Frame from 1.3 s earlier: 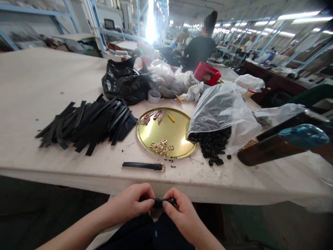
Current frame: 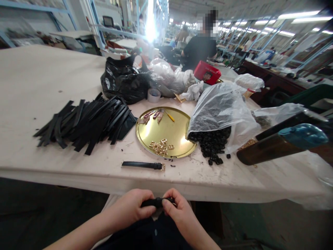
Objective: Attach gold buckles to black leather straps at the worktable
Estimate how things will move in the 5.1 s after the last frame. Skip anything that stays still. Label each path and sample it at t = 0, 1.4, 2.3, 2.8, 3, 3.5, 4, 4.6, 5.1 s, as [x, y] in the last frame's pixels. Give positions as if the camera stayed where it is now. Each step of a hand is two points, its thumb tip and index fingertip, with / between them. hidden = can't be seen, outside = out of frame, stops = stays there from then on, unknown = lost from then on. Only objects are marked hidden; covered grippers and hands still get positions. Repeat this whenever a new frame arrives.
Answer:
black leather strap with gold buckle: [152, 203] [152, 204] [152, 203] [141, 221] [143, 221] [146, 193] [149, 187] [151, 197] [149, 202]
left hand: [153, 210]/[151, 212] [152, 210]/[151, 212] [155, 208]/[154, 207] [160, 211]/[155, 216] [157, 208]/[153, 213] [159, 200]/[161, 206] [166, 225]/[162, 233] [153, 200]/[153, 202] [153, 207]/[153, 207]
right hand: [162, 201]/[165, 204] [162, 202]/[164, 206] [165, 203]/[165, 204] [162, 210]/[166, 210] [162, 208]/[167, 208] [165, 194]/[167, 195] [165, 193]/[166, 193] [165, 197]/[165, 197] [162, 202]/[161, 203]

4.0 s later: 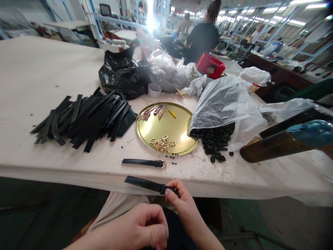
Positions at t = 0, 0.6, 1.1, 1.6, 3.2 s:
black leather strap with gold buckle: [151, 185] [152, 195] [151, 200] [152, 199] [141, 166]
left hand: [168, 225]/[164, 233] [155, 199]/[155, 200] [155, 205]/[155, 205] [153, 208]/[155, 206] [108, 148]/[116, 147]
right hand: [166, 191]/[168, 191] [167, 196]/[167, 195] [164, 200]/[163, 201] [162, 202]/[162, 202] [168, 167]/[164, 165]

